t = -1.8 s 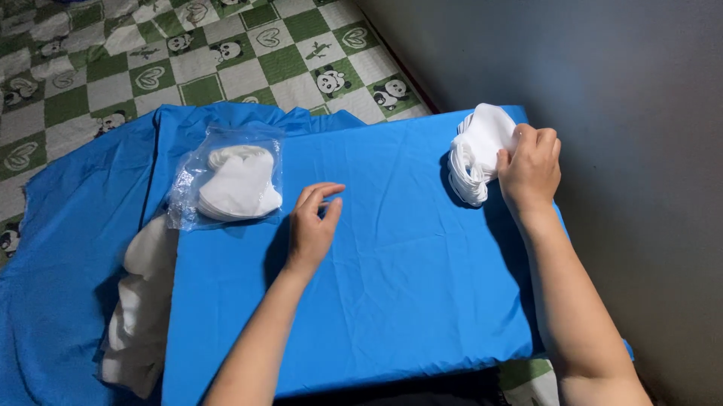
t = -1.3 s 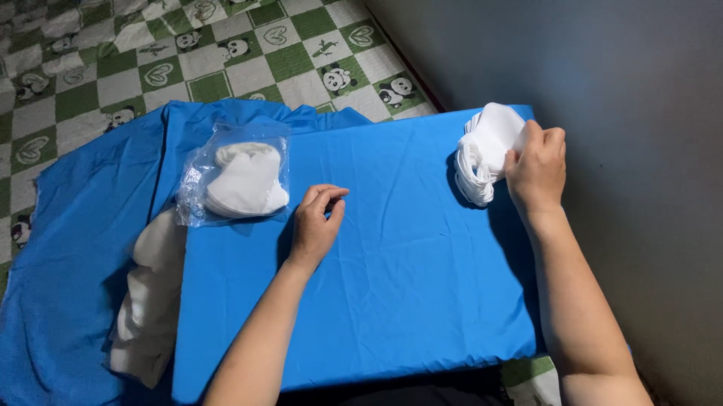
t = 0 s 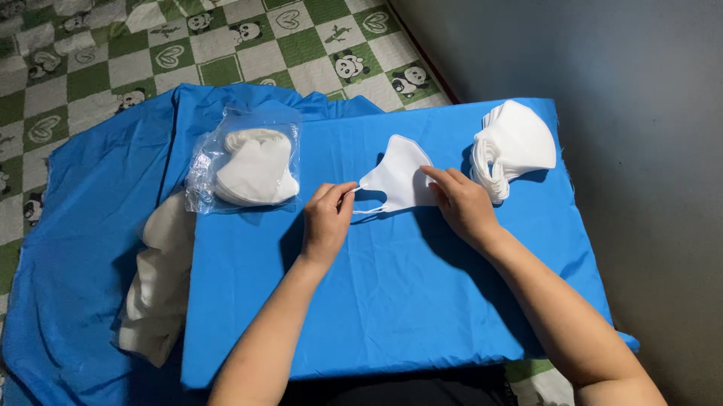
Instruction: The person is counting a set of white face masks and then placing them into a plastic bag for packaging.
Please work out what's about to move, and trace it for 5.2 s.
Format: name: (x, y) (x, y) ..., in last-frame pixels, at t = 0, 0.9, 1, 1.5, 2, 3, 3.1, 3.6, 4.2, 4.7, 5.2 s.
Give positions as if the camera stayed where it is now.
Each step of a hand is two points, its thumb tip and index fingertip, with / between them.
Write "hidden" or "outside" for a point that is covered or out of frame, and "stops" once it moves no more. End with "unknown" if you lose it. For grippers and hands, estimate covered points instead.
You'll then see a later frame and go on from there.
white face mask: (522, 138) (522, 138) (522, 138) (522, 138) (522, 138) (522, 138) (522, 138) (510, 138) (520, 130) (392, 189) (402, 178)
left hand: (350, 193)/(355, 183) (362, 196)/(363, 174) (356, 192)/(356, 171) (343, 197)/(346, 181) (341, 204)/(346, 195) (351, 201)/(348, 190) (352, 199)/(347, 189) (350, 198)/(345, 188) (347, 193)/(344, 182) (376, 210)/(361, 164) (354, 193)/(356, 175)
right hand: (432, 185)/(423, 169) (438, 181)/(429, 163) (437, 182)/(427, 164) (433, 183)/(423, 164) (430, 192)/(417, 182) (523, 149)/(537, 128) (526, 151)/(554, 130) (521, 157)/(548, 132) (555, 134)/(553, 132) (429, 192)/(428, 165) (437, 179)/(428, 160)

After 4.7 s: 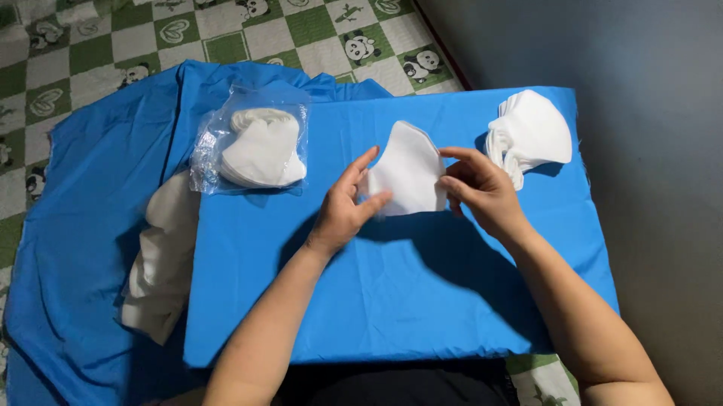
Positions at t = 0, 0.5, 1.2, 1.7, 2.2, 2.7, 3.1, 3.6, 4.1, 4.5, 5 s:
white face mask: (535, 130) (535, 130) (535, 130) (535, 130) (535, 130) (535, 130) (535, 130) (532, 123) (525, 120) (410, 157) (410, 165)
left hand: (388, 196)/(374, 148) (364, 178)/(367, 159) (364, 184)/(367, 165) (370, 188)/(371, 167) (369, 181)/(365, 163) (368, 182)/(366, 164) (368, 182)/(365, 164) (366, 181)/(364, 164) (372, 181)/(362, 157) (376, 186)/(368, 152) (365, 187)/(367, 166)
right hand: (442, 179)/(443, 151) (450, 166)/(442, 146) (433, 192)/(437, 154) (452, 187)/(443, 151) (571, 128)/(598, 98) (555, 144)/(571, 138) (555, 143)/(574, 123) (554, 143)/(569, 123) (571, 132)/(573, 128) (449, 172)/(457, 140) (443, 169)/(434, 156)

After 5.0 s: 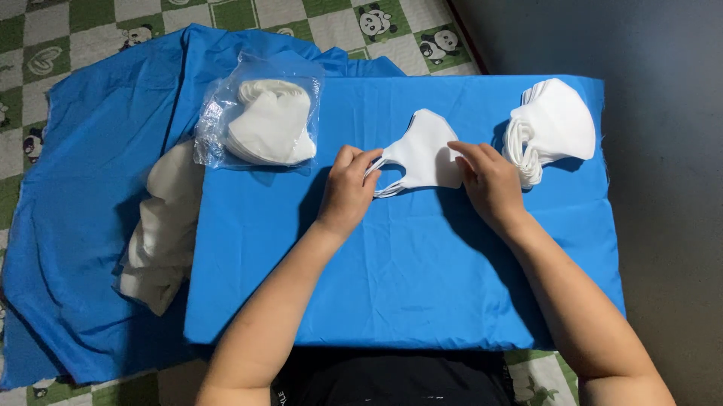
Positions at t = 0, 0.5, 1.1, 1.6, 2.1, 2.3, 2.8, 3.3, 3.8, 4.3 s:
white face mask: (559, 120) (559, 120) (559, 120) (558, 115) (556, 114) (559, 116) (456, 143) (427, 150) (421, 154) (427, 155)
left hand: (377, 172)/(381, 150) (381, 171)/(377, 150) (378, 167)/(374, 147) (379, 167)/(375, 147) (380, 166)/(374, 146) (379, 167)/(373, 146) (407, 188)/(394, 128) (377, 169)/(379, 144) (371, 170)/(374, 154) (382, 164)/(373, 146)
right hand: (459, 158)/(451, 144) (460, 166)/(448, 154) (557, 141)/(590, 130) (556, 143)/(598, 111) (561, 141)/(595, 112) (592, 126)/(599, 121) (499, 159)/(502, 142) (463, 161)/(459, 137) (457, 168)/(445, 158) (562, 137)/(596, 103)

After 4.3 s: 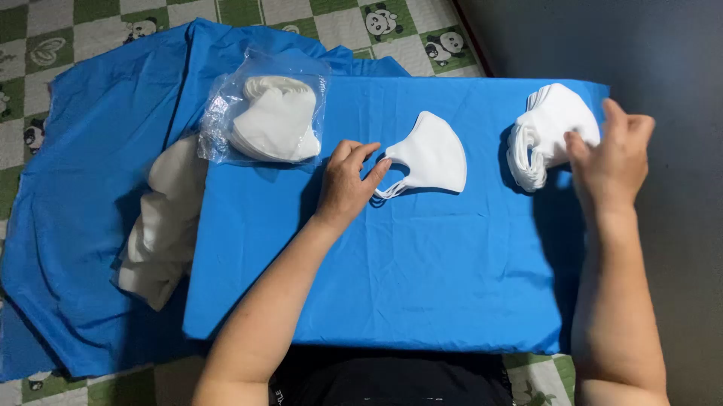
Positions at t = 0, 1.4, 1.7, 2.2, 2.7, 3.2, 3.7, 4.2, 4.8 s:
white face mask: (561, 120) (447, 148) (434, 149) (428, 152) (431, 155) (431, 155) (431, 155) (431, 155) hidden
white face mask: hidden (560, 124) (560, 124) (560, 124) (560, 124) (560, 117) (561, 119) (488, 138) (436, 150)
left hand: (387, 161)/(378, 143) (408, 175)/(396, 127) (379, 161)/(381, 132) (383, 170)/(383, 149) (386, 168)/(380, 145) (387, 164)/(377, 142) (387, 164)/(375, 141) (405, 185)/(392, 129) (379, 163)/(377, 137)
right hand: (568, 138)/(603, 105) (485, 162)/(492, 142) (470, 159)/(475, 129) (460, 166)/(451, 156) (511, 155)/(501, 131) (557, 148)/(593, 136) (570, 144)/(598, 119) (523, 159)/(524, 144) (465, 162)/(468, 133)

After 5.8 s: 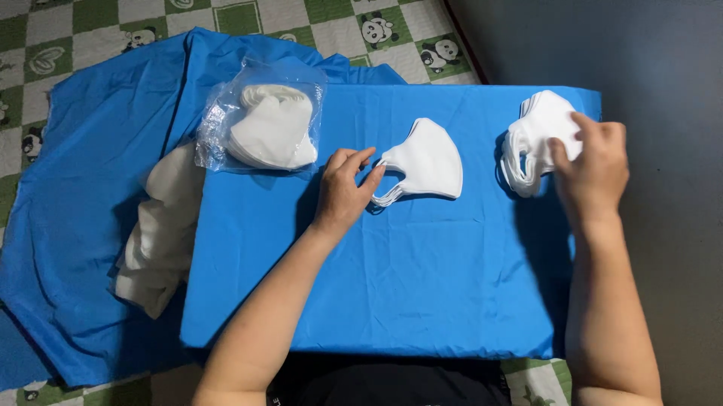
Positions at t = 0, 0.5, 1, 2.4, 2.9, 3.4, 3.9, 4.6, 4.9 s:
white face mask: (548, 129) (554, 126) (527, 125) (428, 160) (427, 160) (427, 160) hidden hidden hidden
white face mask: hidden hidden hidden (553, 130) (553, 130) (552, 128) (464, 146) (427, 159) (426, 158)
left hand: (380, 168)/(373, 148) (379, 166)/(373, 148) (393, 175)/(380, 138) (379, 176)/(376, 155) (380, 169)/(371, 146) (380, 168)/(370, 145) (410, 194)/(390, 133) (383, 176)/(379, 150) (384, 176)/(380, 153)
right hand: (553, 142)/(570, 117) (552, 155)/(590, 129) (562, 143)/(568, 136) (466, 171)/(458, 156) (554, 154)/(605, 121) (572, 145)/(589, 127) (509, 165)/(511, 147) (458, 171)/(454, 146) (454, 175)/(447, 158)

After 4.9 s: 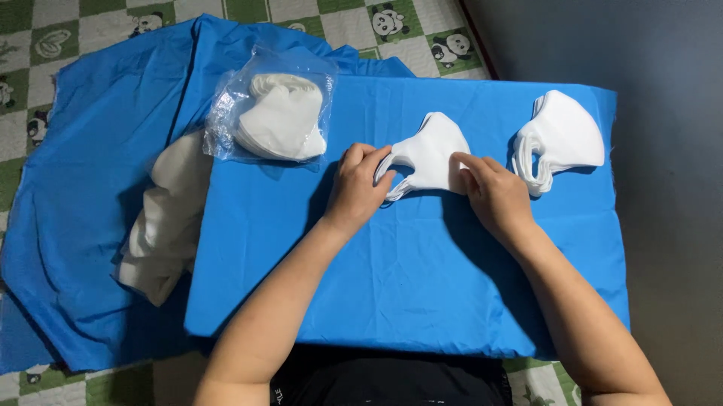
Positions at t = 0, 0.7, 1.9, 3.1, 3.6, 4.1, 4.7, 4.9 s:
white face mask: (568, 131) (568, 131) (573, 118) (433, 152) stops
left hand: (392, 171)/(389, 148) (389, 169)/(383, 144) (393, 167)/(381, 140) (391, 172)/(384, 149) (380, 171)/(382, 151) (383, 156)/(378, 141) stops
right hand: (463, 173)/(457, 156) (574, 142)/(603, 110) (601, 133)/(606, 132) (463, 172)/(457, 152) (461, 174)/(453, 158) (564, 144)/(586, 113) (578, 150)/(593, 146) (590, 145)/(603, 135)

